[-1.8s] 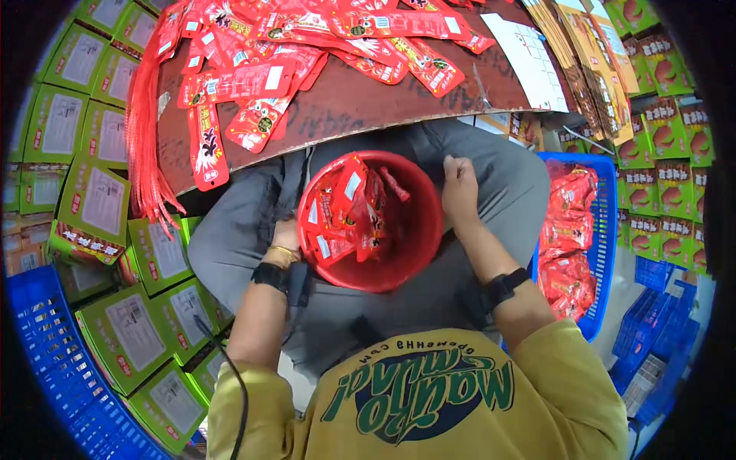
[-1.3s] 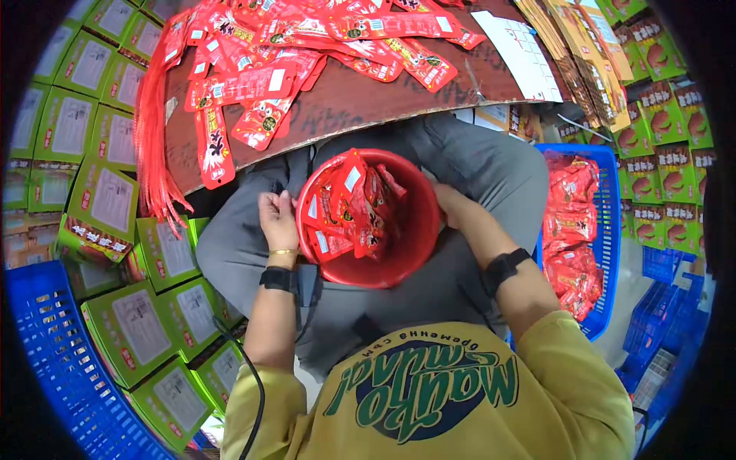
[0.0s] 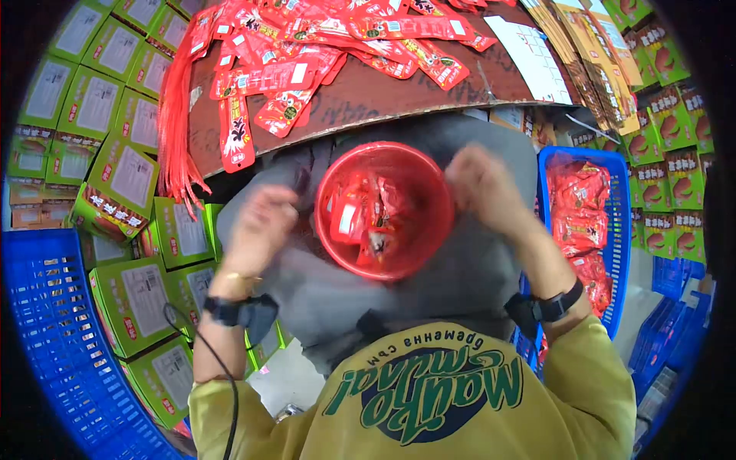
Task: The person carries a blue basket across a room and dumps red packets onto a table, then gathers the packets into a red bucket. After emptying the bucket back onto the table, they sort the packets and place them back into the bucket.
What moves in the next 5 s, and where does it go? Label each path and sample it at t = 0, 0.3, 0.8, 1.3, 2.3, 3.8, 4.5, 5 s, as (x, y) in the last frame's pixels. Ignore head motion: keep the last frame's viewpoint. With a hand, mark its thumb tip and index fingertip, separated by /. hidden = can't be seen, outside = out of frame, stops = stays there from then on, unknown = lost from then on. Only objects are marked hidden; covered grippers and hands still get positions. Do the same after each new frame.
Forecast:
red plastic bucket: (383, 210) (383, 210) (383, 210) (383, 210) (383, 210) (383, 210) (383, 210) (400, 229)
netted bundle of red packets: (368, 214) (392, 208) (437, 175) (634, 299) (566, 313) hidden hidden hidden
red mesh net bag: hidden hidden hidden hidden hidden (169, 140) (369, 153) (360, 159)
left hand: (290, 207)/(286, 193) (375, 160)/(380, 154) (502, 232)/(497, 211) (529, 228)/(530, 217) (412, 176)/(406, 178) (181, 155)/(177, 165) (330, 193)/(319, 197) (349, 158)/(354, 170)
right hand: (444, 176)/(451, 176) (393, 117)/(398, 112) (460, 167)/(450, 157) (620, 318)/(615, 311) (578, 313)/(581, 307) (358, 179)/(347, 167) (422, 138)/(410, 134) (419, 159)/(417, 165)

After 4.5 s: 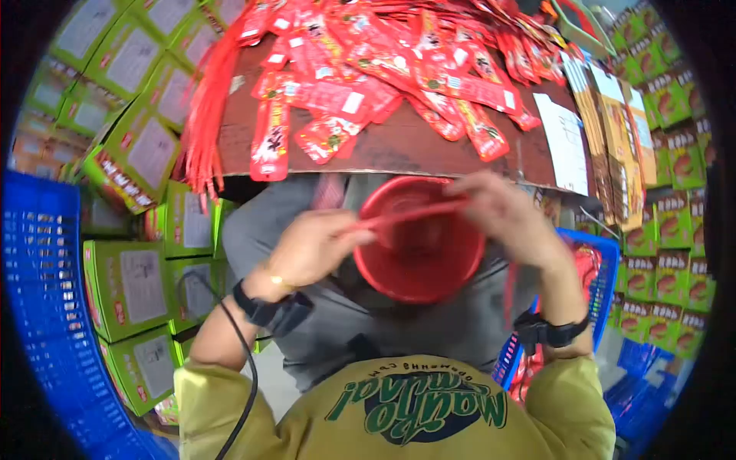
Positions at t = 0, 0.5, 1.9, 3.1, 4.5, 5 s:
red plastic bucket: (419, 239) (404, 272) (407, 266) (415, 269) (391, 248) (394, 251)
red mesh net bag: (412, 214) (388, 196) (393, 191) (433, 215) (405, 226) (388, 220)
left hand: (364, 240)/(351, 238) (374, 196)/(376, 208) (381, 167)/(388, 169) (350, 270)/(351, 266) (320, 234)/(324, 232) (356, 234)/(364, 226)
right hand: (463, 215)/(453, 207) (438, 213)/(434, 217) (384, 188)/(381, 185) (482, 287)/(478, 281) (436, 308)/(435, 297) (435, 273)/(423, 266)

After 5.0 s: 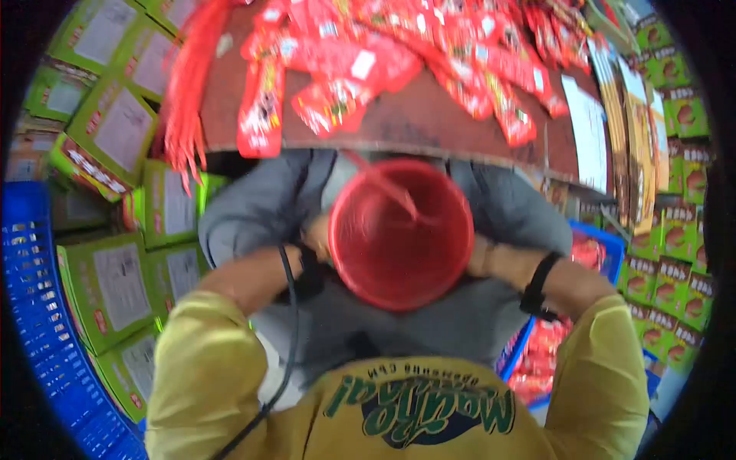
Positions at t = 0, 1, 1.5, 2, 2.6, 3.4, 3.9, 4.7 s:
red mesh net bag: (397, 201) (420, 228) (420, 228) (420, 228) hidden hidden hidden hidden
handful of red snack packets: (333, 67) (333, 67) (349, 71) (335, 46) (364, 208) (364, 208) hidden hidden
handful of red snack packets: hidden (510, 53) (497, 82) (521, 206) hidden hidden hidden hidden
handful of red snack packets: (261, 109) (261, 109) (261, 109) (261, 109) (263, 79) (274, 46) (372, 222) hidden
handful of red snack packets: hidden hidden hidden hidden (370, 75) (330, 14) (439, 205) hidden
handful of red snack packets: hidden hidden hidden hidden hidden hidden (364, 44) (395, 54)
left hand: (359, 215)/(369, 206) (366, 205)/(365, 188) (365, 97)/(341, 59) (340, 90)/(339, 91) (268, 112)/(229, 89) (273, 47)/(268, 42) (421, 282)/(407, 256) (357, 116)/(360, 99)
right hand: (443, 260)/(430, 251) (477, 113)/(494, 92) (495, 100)/(501, 86) (457, 216)/(469, 194) (374, 84)/(410, 41) (334, 34)/(363, 3) (434, 249)/(437, 225) (440, 80)/(454, 54)

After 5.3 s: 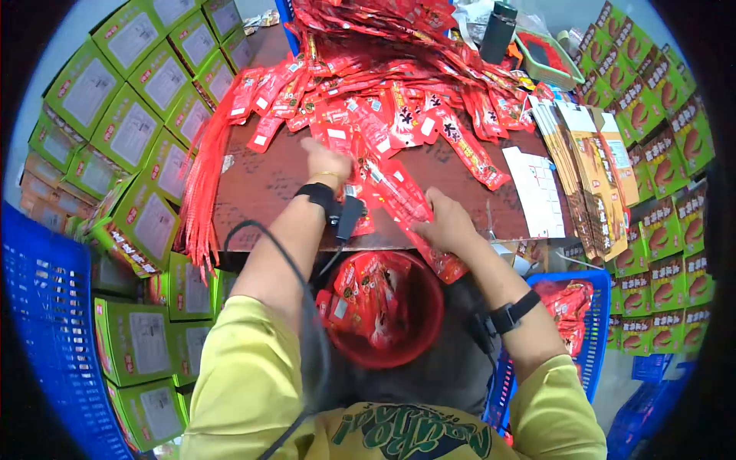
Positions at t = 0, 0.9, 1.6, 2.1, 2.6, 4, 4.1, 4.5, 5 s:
netted bundle of red packets: (366, 299) (366, 299) (366, 299) (377, 302) (371, 310) (370, 301) (377, 314) (440, 324) (573, 316)
handful of red snack packets: (339, 136) (350, 157) (291, 151) (362, 302) hidden hidden hidden hidden hidden
handful of red snack packets: hidden (400, 108) (392, 153) (402, 316) hidden hidden hidden hidden hidden
left hand: (350, 154)/(328, 140) (360, 155)/(317, 126) (295, 180)/(291, 167) (371, 340)/(355, 312) (371, 371)/(366, 353) (370, 319)/(368, 301) (356, 306)/(357, 305) (513, 419)/(525, 399) (466, 357)/(469, 354)
right hand: (418, 220)/(432, 199) (378, 122)/(402, 97) (406, 174)/(420, 155) (404, 338)/(430, 292) (403, 333)/(412, 315) (391, 303)/(397, 292) (402, 325)/(413, 298) (519, 322)/(519, 309) (550, 334)/(564, 324)

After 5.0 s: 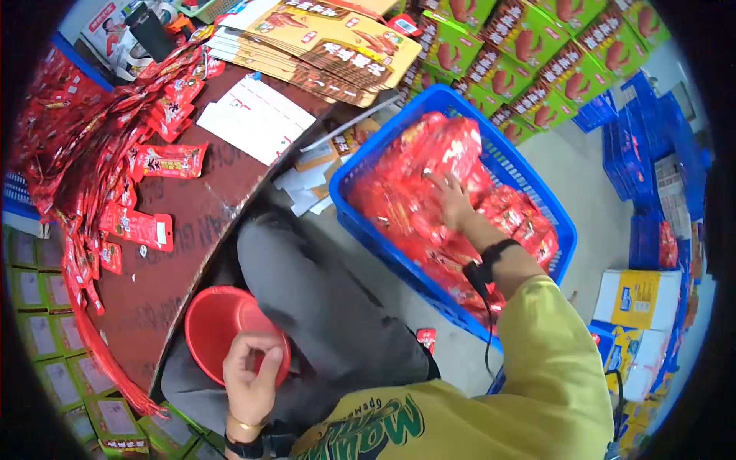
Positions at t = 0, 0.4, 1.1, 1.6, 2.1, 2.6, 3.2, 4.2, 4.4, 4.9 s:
red plastic bucket: (233, 336) (233, 336) (233, 336) (233, 336) (233, 336) (233, 336) (257, 331) (275, 344) (276, 346) (266, 351)
red mesh net bag: hidden hidden (108, 371) (103, 376) (126, 372) (196, 328) (215, 305) (223, 319) (221, 321) (218, 324)
left hand: (275, 353)/(272, 350) (266, 311)/(265, 308) (123, 379)/(125, 382) (114, 376)/(119, 387) (140, 383)/(142, 384) (176, 374)/(178, 383) (203, 324)/(210, 320) (209, 310)/(213, 305) (207, 313)/(210, 304) (204, 313)/(205, 307)
right hand: (428, 198)/(433, 175) (438, 191)/(448, 154) (269, 285)/(241, 256) (180, 400)/(167, 386) (126, 350)/(136, 358) (248, 241)/(266, 251) (213, 266)/(209, 241) (215, 319)/(216, 305) (212, 325)/(215, 311) (209, 321)/(210, 313)

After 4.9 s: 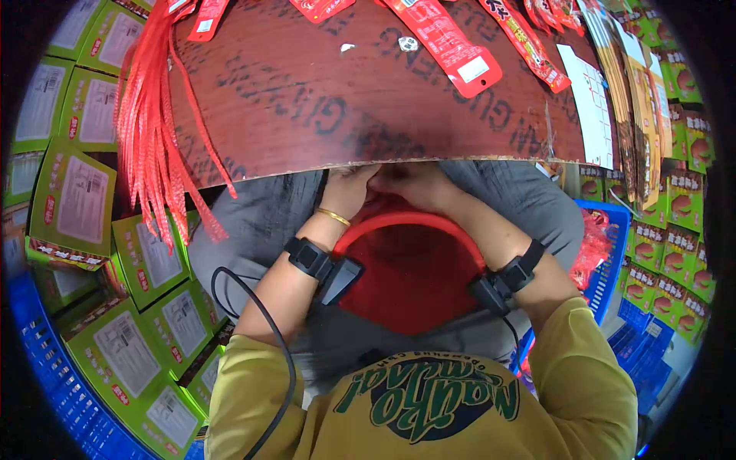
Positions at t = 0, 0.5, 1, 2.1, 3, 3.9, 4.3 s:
red plastic bucket: (408, 271) (420, 251) (423, 267) (404, 245) stops
red mesh net bag: (379, 198) (409, 186) (430, 207) (408, 243) (402, 235) stops
handful of red snack packets: hidden hidden hidden hidden outside outside (139, 23)
handful of red snack packets: hidden hidden hidden hidden outside outside (452, 36)
left hand: (377, 172)/(378, 166) (318, 164)/(321, 167) (348, 269)/(339, 265) (341, 233)/(341, 227) outside (286, 43)/(279, 42) (201, 59)/(182, 65)
right hand: (373, 185)/(370, 173) (479, 137)/(468, 136) (495, 257)/(501, 254) (459, 246)/(447, 237) outside (549, 8)/outside (449, 68)/(431, 77)

